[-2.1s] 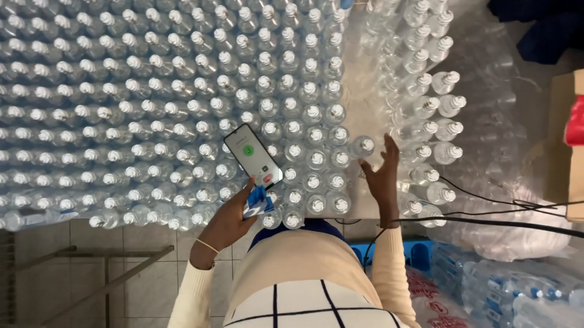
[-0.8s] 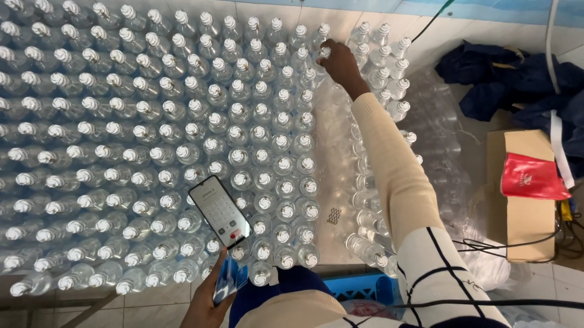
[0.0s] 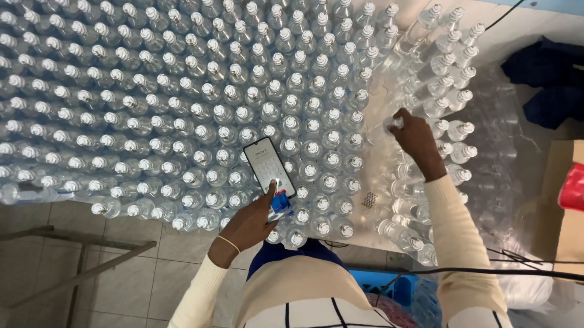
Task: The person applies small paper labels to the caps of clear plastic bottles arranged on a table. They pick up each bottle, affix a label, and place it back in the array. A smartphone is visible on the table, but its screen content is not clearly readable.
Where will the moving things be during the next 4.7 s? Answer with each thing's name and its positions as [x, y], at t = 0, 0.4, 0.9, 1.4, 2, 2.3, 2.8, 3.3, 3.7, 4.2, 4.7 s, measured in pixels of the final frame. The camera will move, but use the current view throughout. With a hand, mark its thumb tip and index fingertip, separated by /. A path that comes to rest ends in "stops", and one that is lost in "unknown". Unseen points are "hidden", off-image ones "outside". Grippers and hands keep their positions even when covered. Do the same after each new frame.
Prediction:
stack of blue and white labels: [280, 205] [274, 210] [295, 234] [315, 254] [326, 255] [329, 250] [309, 235] [306, 232] [296, 236] [280, 238] [279, 235]
clear bottle with white cap: [391, 125] [385, 173] [382, 177] [382, 177] [382, 177] [382, 177] [382, 177] [382, 177] [379, 176] stops
blue and white label sleeve: hidden hidden hidden hidden hidden [353, 237] [383, 175] [379, 178] [372, 178] [367, 180] [367, 181]
left hand: [276, 222]/[274, 182] [273, 221]/[276, 180] [296, 215]/[315, 230] [322, 244]/[335, 257] [334, 245]/[339, 262] [334, 237]/[339, 256] [311, 223]/[331, 228] [309, 219]/[328, 223] [300, 226]/[317, 227] [281, 227]/[301, 225] [284, 228]/[299, 233]
right hand: [387, 129]/[393, 121] [381, 176]/[387, 170] [375, 182]/[392, 170] [333, 251]/[340, 231] [350, 253]/[356, 240] [369, 241]/[369, 227] [397, 181]/[397, 170] [376, 190]/[402, 176] [366, 185]/[402, 170] [358, 185]/[390, 166] [355, 186]/[392, 167]

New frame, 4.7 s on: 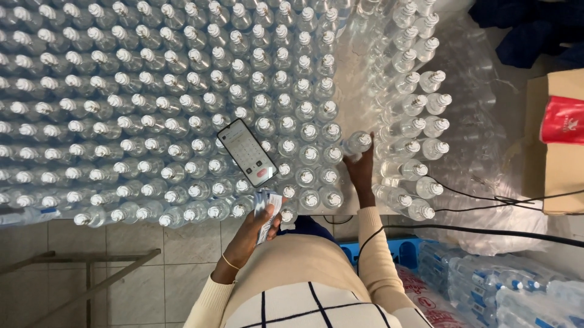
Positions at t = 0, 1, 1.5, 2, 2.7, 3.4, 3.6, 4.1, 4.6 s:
stack of blue and white labels: [266, 213] [274, 191] [254, 201] [249, 219] [259, 205] [265, 199] [257, 199] [259, 197] [253, 174]
clear bottle with white cap: [359, 143] [359, 140] [355, 68] [350, 26] stops
clear bottle with white cap: hidden hidden hidden hidden [385, 15] [356, 143] stops
blue and white label sleeve: [351, 150] [349, 144] [349, 79] [343, 41] stops
left hand: [269, 205]/[286, 209] [277, 204]/[263, 170] [266, 203]/[242, 179] [264, 216]/[239, 203] [272, 204]/[248, 184] [270, 213]/[257, 177] [268, 204]/[259, 179] [265, 211]/[249, 172] [264, 190]/[241, 148]
right hand: [341, 157]/[373, 132] [355, 143]/[363, 134] [353, 57]/[360, 53] outside/[360, 4] [373, 22]/[382, 12] [351, 147]/[357, 138] [349, 149]/[357, 140] [361, 174]/[374, 164] [358, 184]/[361, 175]

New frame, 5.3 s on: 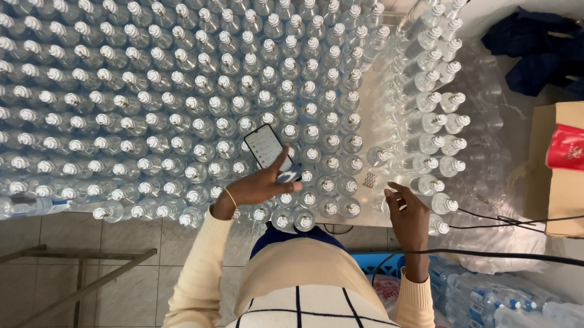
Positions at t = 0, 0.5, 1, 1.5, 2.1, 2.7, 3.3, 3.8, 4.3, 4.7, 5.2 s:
stack of blue and white labels: [289, 173] [326, 213] [335, 219] [340, 218] [325, 214] [308, 216] [296, 214] [298, 208] [289, 212] stops
blue and white label sleeve: hidden hidden hidden [356, 207] [407, 175] [392, 176] [381, 153] [377, 152] [370, 155] [365, 160] [366, 160]
left hand: [300, 187]/[289, 144] [332, 196]/[340, 216] [343, 201]/[347, 224] [347, 199]/[352, 222] [332, 195]/[341, 221] [313, 198]/[323, 227] [299, 201]/[316, 200] [301, 196]/[317, 198] [289, 199]/[305, 198] stops
right hand: [388, 190]/[389, 185] [338, 207]/[343, 189] [359, 207]/[359, 193] [364, 205]/[368, 187] [399, 167]/[401, 154] [405, 171]/[409, 163] [391, 147]/[393, 142] [386, 165]/[389, 150] [363, 165]/[396, 140] [357, 166]/[381, 144] [355, 163]/[380, 144]

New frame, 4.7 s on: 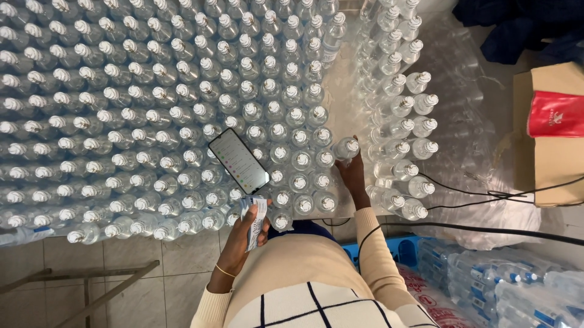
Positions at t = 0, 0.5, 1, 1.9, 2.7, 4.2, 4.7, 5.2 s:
stack of blue and white labels: [254, 220] [254, 222] [256, 222] [232, 228] [240, 221] [234, 160] [303, 202] [322, 213]
clear bottle with white cap: [347, 149] [348, 147] [347, 147] [347, 105] [335, 50] stops
clear bottle with white cap: hidden hidden hidden hidden [402, 118] [363, 149] stops
blue and white label sleeve: [340, 154] [342, 154] [340, 154] [342, 116] [330, 64] stops
left hand: [255, 207]/[272, 202] [254, 208]/[271, 203] [257, 207]/[275, 204] [225, 215]/[246, 201] [234, 208]/[254, 197] [250, 170]/[231, 143] [302, 183]/[324, 198] [328, 199]/[341, 213]
right hand: [335, 161]/[356, 136] [332, 158]/[355, 136] [335, 160]/[356, 137] [345, 103]/[354, 93] [397, 118]/[404, 119] [361, 148]/[370, 142] [351, 152]/[365, 137] [337, 206]/[342, 187]

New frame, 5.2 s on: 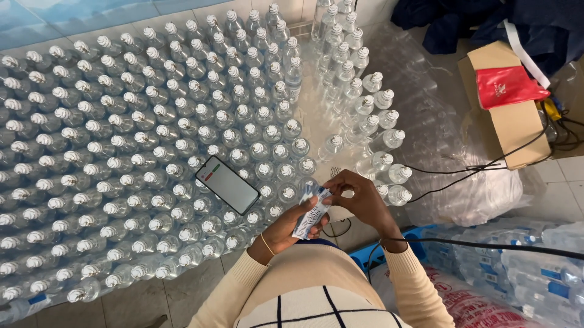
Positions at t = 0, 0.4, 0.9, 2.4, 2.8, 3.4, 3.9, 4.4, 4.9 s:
stack of blue and white labels: [311, 212] [309, 214] [299, 213] [262, 233] [268, 229] [259, 232] [265, 230] [269, 225] [288, 217]
clear bottle with white cap: [333, 144] [333, 144] [333, 144] [333, 147] [333, 144] [318, 116] [302, 87] stops
clear bottle with white cap: hidden hidden hidden hidden hidden hidden hidden [364, 106] [335, 149]
blue and white label sleeve: hidden hidden [319, 190] [328, 154] [326, 148] [316, 126] [301, 99] stops
left hand: [314, 197]/[329, 208] [308, 198]/[321, 212] [299, 196]/[312, 214] [257, 220]/[278, 215] [262, 215]/[284, 211] [250, 219]/[273, 209] [257, 216]/[279, 206] [261, 211]/[283, 206] [282, 205]/[309, 202]
right hand: [323, 202]/[324, 184] [318, 205]/[320, 183] [329, 186]/[322, 169] [321, 160]/[343, 136] [322, 159]/[353, 135] [316, 117]/[318, 105] [299, 87]/[300, 77] [364, 124]/[371, 115] [334, 146]/[339, 143]

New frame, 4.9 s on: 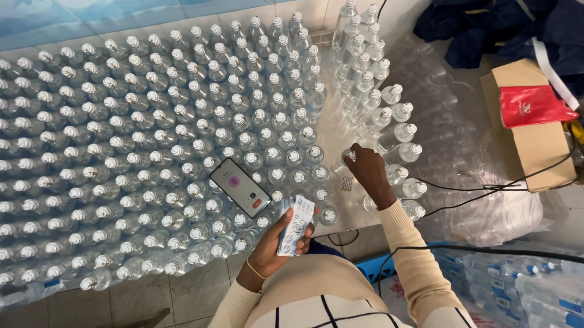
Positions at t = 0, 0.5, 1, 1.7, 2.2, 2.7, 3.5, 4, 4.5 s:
stack of blue and white labels: [296, 224] [304, 228] [302, 230] [276, 226] [276, 226] [269, 235] [256, 240] [253, 240] [259, 237]
clear bottle with white cap: [347, 159] [347, 161] [347, 161] [347, 161] [348, 160] [346, 161] [347, 158] [326, 116] [319, 112]
blue and white label sleeve: hidden hidden [313, 213] [347, 159] [342, 164] [339, 167] [338, 165] [322, 126] hidden
left hand: [290, 211]/[318, 210] [302, 214]/[319, 228] [297, 216]/[320, 219] [273, 210]/[293, 208] [273, 211]/[292, 209] [264, 220]/[283, 217] [251, 225]/[270, 218] [246, 226]/[264, 215] [253, 222]/[273, 214]
right hand: [346, 155]/[352, 153] [312, 216]/[310, 190] [321, 206]/[317, 197] [361, 160]/[358, 151] [338, 171]/[363, 149] [333, 175]/[348, 160] [343, 162]/[357, 145] [322, 114]/[327, 109] [377, 112]/[389, 107]

